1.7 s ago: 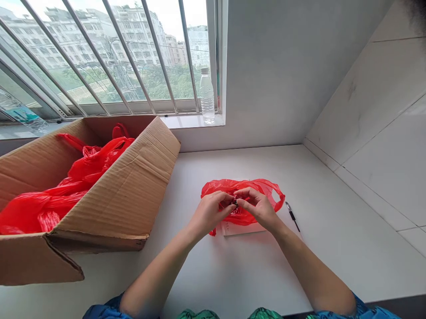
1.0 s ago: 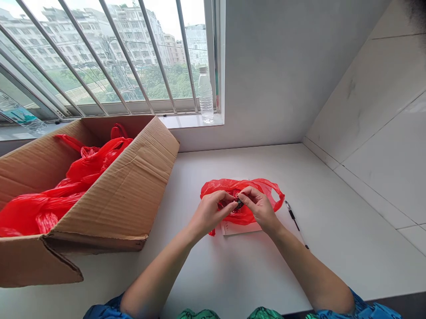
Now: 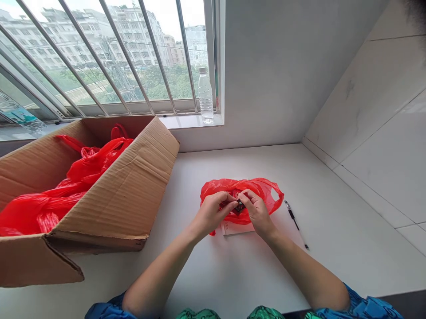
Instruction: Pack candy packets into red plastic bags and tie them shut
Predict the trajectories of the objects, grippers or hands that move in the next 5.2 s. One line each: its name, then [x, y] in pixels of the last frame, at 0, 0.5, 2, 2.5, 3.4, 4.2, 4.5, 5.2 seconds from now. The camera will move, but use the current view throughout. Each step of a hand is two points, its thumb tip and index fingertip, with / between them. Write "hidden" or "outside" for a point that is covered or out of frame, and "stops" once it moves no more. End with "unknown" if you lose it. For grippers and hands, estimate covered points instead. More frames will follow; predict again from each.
left hand: [237, 203]/[236, 208] [236, 201]/[237, 203] [239, 205]/[225, 215] [241, 208]/[237, 216] [244, 219]/[241, 225] [243, 215]/[244, 219] [242, 213]/[239, 219] [219, 198]/[219, 193]
right hand: [242, 193]/[240, 203] [241, 199]/[236, 198] [247, 189]/[245, 202] [244, 191]/[247, 204] [242, 194]/[250, 206] [244, 192]/[251, 206] [245, 190]/[248, 204] [249, 200]/[239, 190]

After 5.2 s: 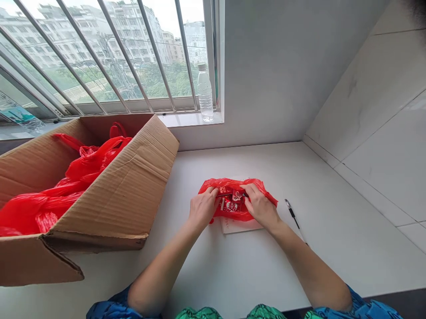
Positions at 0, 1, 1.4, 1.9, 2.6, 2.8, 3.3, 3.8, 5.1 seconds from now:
white and red candy packet: [232, 204] [238, 190] [240, 188] [240, 191] [237, 191] [235, 193] hidden hidden hidden
left hand: [219, 197]/[219, 192] [228, 190]/[228, 197] [230, 192]/[231, 196] [219, 196]/[222, 198] [221, 200]/[215, 205] [219, 202]/[217, 205] [220, 205]/[221, 208] [219, 197]/[222, 201] [237, 200]/[231, 200]
right hand: [249, 198]/[239, 189] [256, 183]/[243, 196] [238, 195]/[236, 194] [241, 194]/[238, 192] [246, 192]/[242, 193] [246, 191]/[243, 193] [246, 191]/[243, 191] [241, 194]/[239, 193] [247, 189]/[252, 203]

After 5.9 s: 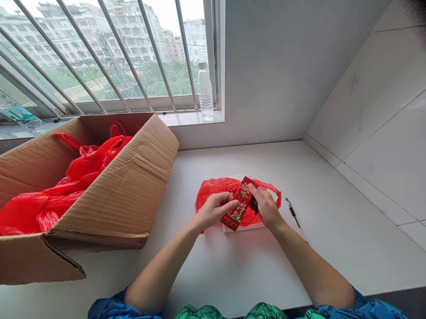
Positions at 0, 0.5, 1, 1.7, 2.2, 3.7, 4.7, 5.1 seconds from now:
left hand: [240, 202]/[229, 210] [241, 208]/[227, 215] [236, 200]/[226, 210] [235, 197]/[225, 204] [233, 194]/[224, 203] [235, 194]/[228, 208] [237, 200]/[222, 209] [239, 207]/[229, 211]
right hand: [250, 185]/[255, 202] [247, 188]/[257, 204] [249, 187]/[251, 205] [250, 187]/[245, 204] [248, 189]/[241, 202] [243, 193]/[251, 207] stops

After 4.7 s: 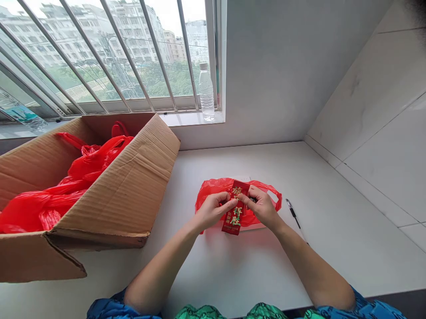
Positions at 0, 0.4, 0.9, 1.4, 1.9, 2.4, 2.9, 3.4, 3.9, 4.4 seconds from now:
red packet with gold lettering: [236, 207] [237, 205] [224, 189] [237, 202] [242, 199] [241, 202] [240, 200] [241, 199] [237, 203] [226, 195]
left hand: [238, 201]/[223, 209] [240, 207]/[230, 211] [228, 191]/[231, 191] [240, 205]/[243, 209] [242, 204]/[247, 217] [243, 209]/[239, 218] [236, 203]/[239, 210] [236, 200]/[238, 207] [224, 204]/[220, 212] [217, 198]/[218, 188]
right hand: [241, 195]/[247, 206] [243, 193]/[249, 206] [244, 193]/[239, 204] [244, 193]/[249, 201] [248, 190]/[255, 200] [246, 191]/[247, 197] [255, 187]/[244, 197] [250, 188]/[250, 198] [247, 194]/[241, 186] [245, 196]/[241, 189]

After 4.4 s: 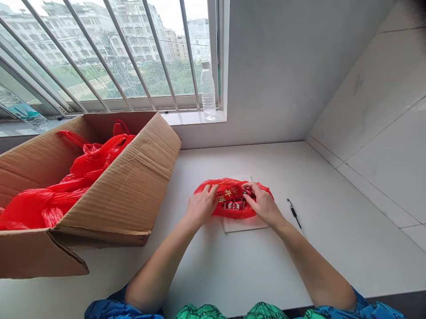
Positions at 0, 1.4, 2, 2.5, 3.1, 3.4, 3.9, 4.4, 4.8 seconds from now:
red plastic bag: [234, 198] [247, 217] [270, 220] [243, 225] [228, 226] [229, 212] [229, 214] [232, 211] [231, 215]
left hand: [218, 197]/[218, 187] [191, 161]/[183, 142] [256, 198]/[237, 162] [229, 189]/[235, 177] [228, 195]/[231, 189] [214, 183]/[212, 177] [198, 186]/[193, 176] [222, 205]/[229, 193] [227, 211]/[228, 193]
right hand: [246, 195]/[241, 188] [300, 151]/[289, 148] [260, 169]/[243, 173] [246, 197]/[238, 204] [243, 195]/[240, 196] [265, 197]/[265, 201] [279, 212]/[272, 211] [232, 207]/[229, 184] [227, 211]/[224, 189]

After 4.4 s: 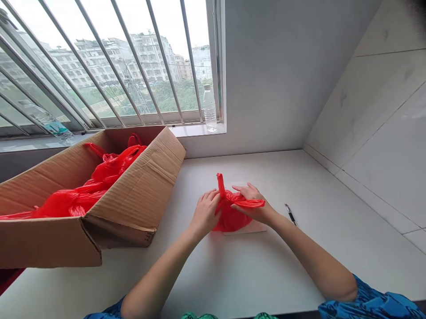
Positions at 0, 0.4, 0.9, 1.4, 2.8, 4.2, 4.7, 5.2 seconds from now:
red plastic bag: [232, 213] [231, 218] [230, 218] [230, 218] [232, 219] [104, 173] stops
left hand: [222, 207]/[228, 196] [227, 214]/[228, 196] stops
right hand: [231, 208]/[229, 187] [227, 214]/[225, 193] [227, 212]/[226, 195] [227, 212]/[225, 196] [230, 221]/[229, 196] unknown

